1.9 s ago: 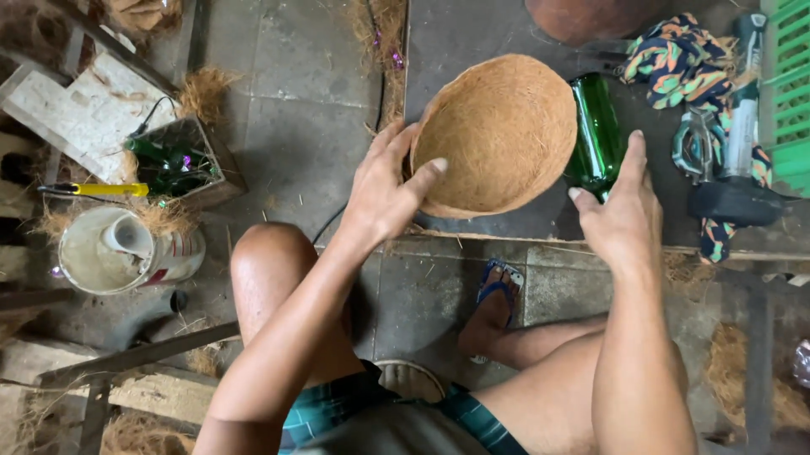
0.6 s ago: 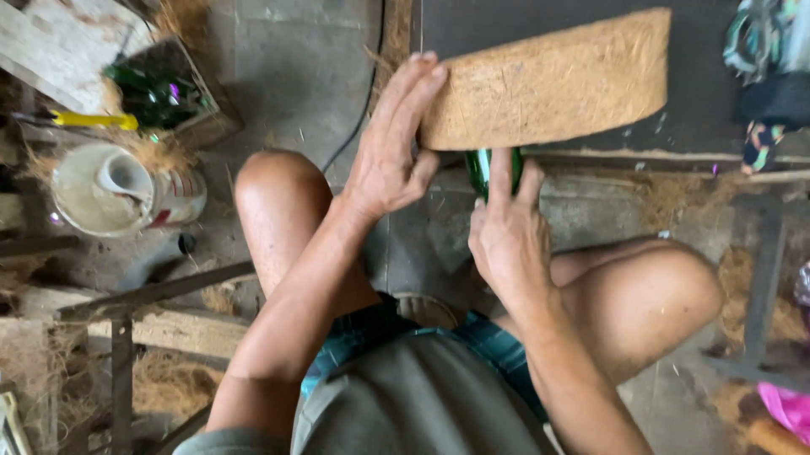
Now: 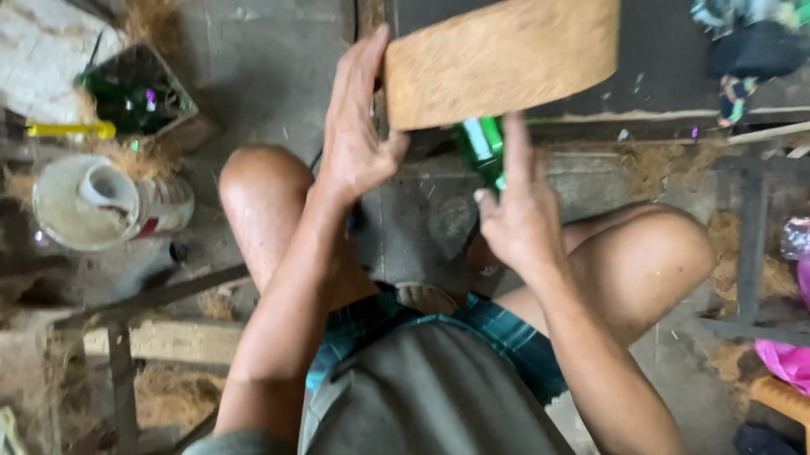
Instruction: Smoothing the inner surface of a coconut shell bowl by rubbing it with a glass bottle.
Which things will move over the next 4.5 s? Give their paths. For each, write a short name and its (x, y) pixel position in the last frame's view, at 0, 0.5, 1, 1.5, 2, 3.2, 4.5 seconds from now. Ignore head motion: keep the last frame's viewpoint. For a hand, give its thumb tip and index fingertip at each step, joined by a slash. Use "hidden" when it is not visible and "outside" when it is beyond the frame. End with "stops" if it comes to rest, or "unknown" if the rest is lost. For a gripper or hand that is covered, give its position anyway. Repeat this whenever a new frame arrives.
brown coconut fiber bowl: (501, 61) (507, 75) outside (459, 8) (438, 13) outside outside
green glass bottle: (482, 144) (477, 150) (651, 182) (653, 168) (604, 140) (541, 72) (494, 83)
left hand: (403, 118)/(381, 31) (393, 127)/(400, 39) (389, 75)/(368, 24) (432, 96)/(408, 71) outside (413, 71)/outside (421, 57)/outside
right hand: (481, 190)/(511, 108) (475, 200)/(455, 137) (603, 265)/(677, 183) (608, 240)/(659, 169) (567, 203)/(598, 150) (543, 140)/(587, 79) (512, 162)/(480, 112)

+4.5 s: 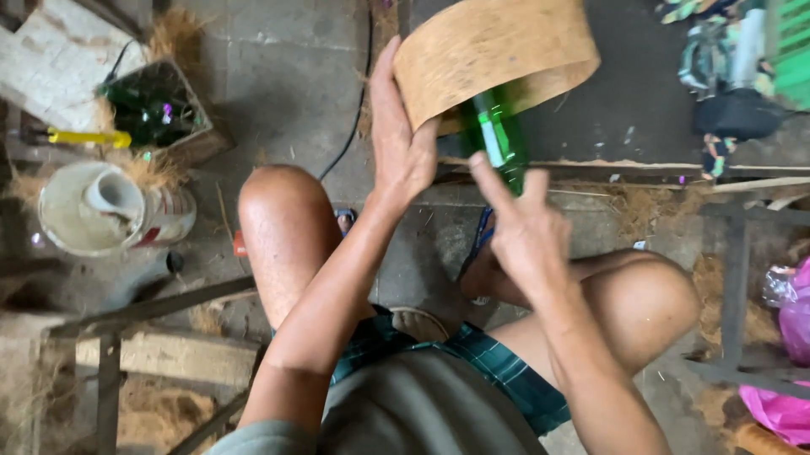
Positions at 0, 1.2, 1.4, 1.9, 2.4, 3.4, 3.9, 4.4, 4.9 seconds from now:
brown coconut fiber bowl: (494, 58) (462, 42) (450, 21) (522, 73) (528, 64) (522, 72) (516, 82) outside outside
green glass bottle: (496, 134) (498, 157) (654, 166) (677, 139) (649, 49) (640, 78) (640, 77) (686, 83) (585, 155)
left hand: (433, 112)/(392, 50) (396, 71)/(368, 31) (383, 53)/(373, 52) (449, 174)/(441, 147) (476, 155)/(432, 76) outside outside/(562, 12) outside outside
right hand: (510, 205)/(482, 159) (517, 233)/(551, 172) (605, 262)/(652, 211) (637, 208)/(661, 185) (601, 113)/(638, 80) (604, 137)/(624, 109) (610, 135)/(619, 114) (633, 158)/(679, 128) (603, 226)/(613, 179)

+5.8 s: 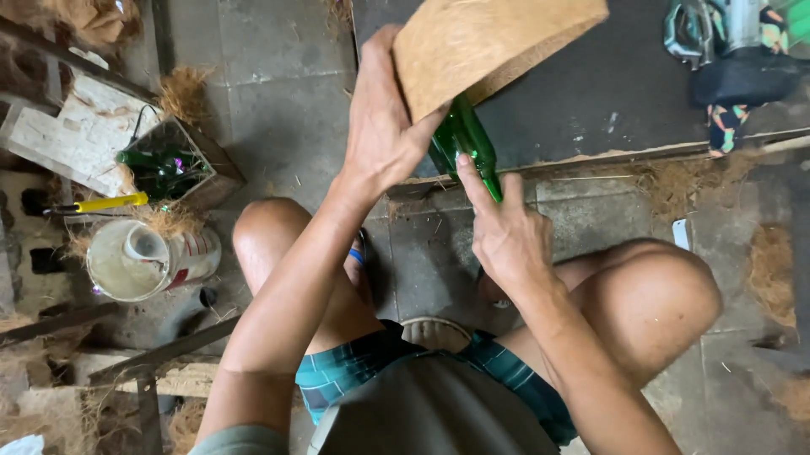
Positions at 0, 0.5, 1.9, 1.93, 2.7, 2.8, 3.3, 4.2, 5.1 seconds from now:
brown coconut fiber bowl: (494, 45) (489, 57) (335, 70) (340, 67) (445, 36) (441, 33) (437, 24) (412, 28) (437, 43)
green glass bottle: (466, 139) (461, 146) (450, 177) (478, 179) (617, 103) (617, 95) (645, 116) (607, 114) (501, 110)
left hand: (445, 101)/(404, 35) (424, 107)/(381, 13) (265, 93)/(229, 50) (265, 86)/(230, 43) (462, 155)/(356, 80) (484, 155)/(363, 70) (391, 122)/(296, 52) (354, 90)/(324, 68) (387, 145)/(346, 32)
right hand: (476, 204)/(468, 155) (466, 198)/(489, 146) (459, 256)/(501, 189) (472, 261)/(525, 194) (575, 183)/(575, 145) (573, 181)/(570, 137) (598, 192)/(593, 154) (572, 192)/(582, 159) (513, 158)/(542, 103)

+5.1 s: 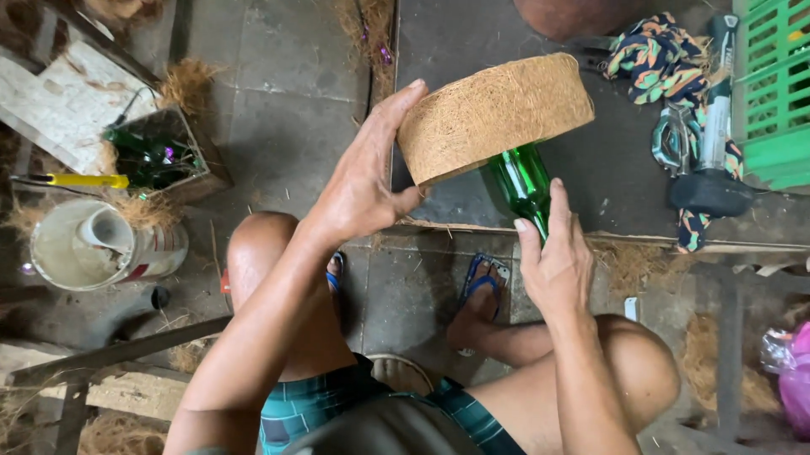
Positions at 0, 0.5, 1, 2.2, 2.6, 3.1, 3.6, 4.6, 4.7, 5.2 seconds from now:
brown coconut fiber bowl: (496, 118) (482, 116) (474, 120) (486, 120) (494, 127) (506, 138) (484, 142) (518, 141) (519, 141) (522, 146)
green glass bottle: (521, 179) (496, 190) (494, 205) (484, 194) (534, 198) (495, 208) (514, 217) (524, 198) (519, 202) (493, 211)
left hand: (420, 191)/(417, 88) (407, 197)/(396, 98) (404, 184)/(384, 80) (430, 176)/(420, 83) (474, 171)/(447, 73) (484, 171)/(458, 85) (424, 245)/(339, 139) (472, 193)/(426, 97) (473, 196)/(430, 100) (469, 227)/(421, 119)
right hand: (525, 225)/(559, 182) (496, 242)/(508, 197) (501, 263)/(541, 206) (501, 252)/(478, 222) (535, 254)/(576, 214) (494, 268)/(496, 226) (503, 262)/(537, 208) (539, 260)/(573, 218) (531, 256)/(562, 214) (498, 276)/(495, 231)

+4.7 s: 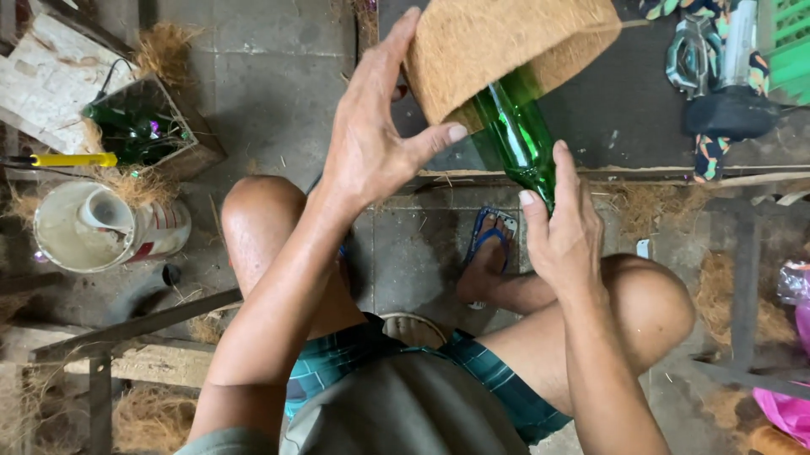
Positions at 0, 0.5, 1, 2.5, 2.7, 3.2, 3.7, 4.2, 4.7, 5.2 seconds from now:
brown coconut fiber bowl: (510, 56) (513, 62) (517, 68) (460, 49) (446, 58) (444, 47) outside outside outside (532, 13)
green glass bottle: (518, 136) (490, 150) (526, 142) (666, 137) (692, 104) (683, 39) (633, 63) (547, 87) (537, 112) (512, 122)
left hand: (464, 127)/(408, 18) (462, 162)/(400, 43) (484, 107)/(416, 12) (399, 30)/(359, 29) (373, 54)/(338, 29) (399, 107)/(349, 52) (447, 50)/outside (493, 52)/outside (492, 68)/outside (469, 89)/outside
right hand: (532, 193)/(565, 145) (500, 219)/(493, 171) (543, 212)/(577, 162) (650, 251)/(702, 175) (689, 186)/(736, 138) (727, 45)/(747, 18) (635, 114)/(680, 56) (549, 145)/(595, 74) (530, 160)/(569, 98) (510, 182)/(530, 128)

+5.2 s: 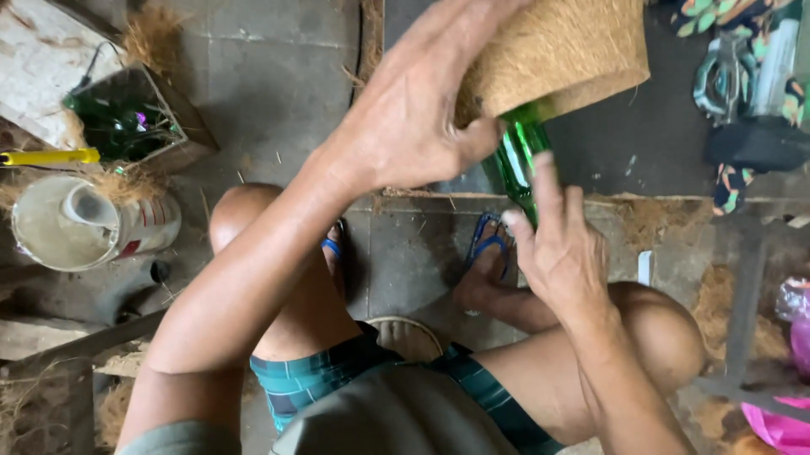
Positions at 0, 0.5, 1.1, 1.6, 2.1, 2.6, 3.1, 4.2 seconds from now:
brown coconut fiber bowl: (557, 57) (514, 55) (440, 92) (445, 82) (452, 83) (497, 42) (467, 12) outside
green glass bottle: (523, 154) (486, 183) (679, 124) (608, 91) (583, 108) (672, 33) (656, 37) (650, 71)
left hand: (480, 130)/outside (437, 120)/outside (407, 206)/(334, 97) (432, 207)/(338, 104) (382, 98)/(345, 48) (420, 132)/(363, 15) (437, 126)/(352, 48) (357, 46)/outside
right hand: (518, 217)/(542, 162) (522, 266)/(506, 209) (673, 196)/(730, 148) (605, 171)/(656, 123) (590, 177)/(585, 145) (658, 128)/(647, 97) (644, 117)/(701, 54) (804, 96)/(747, 57)

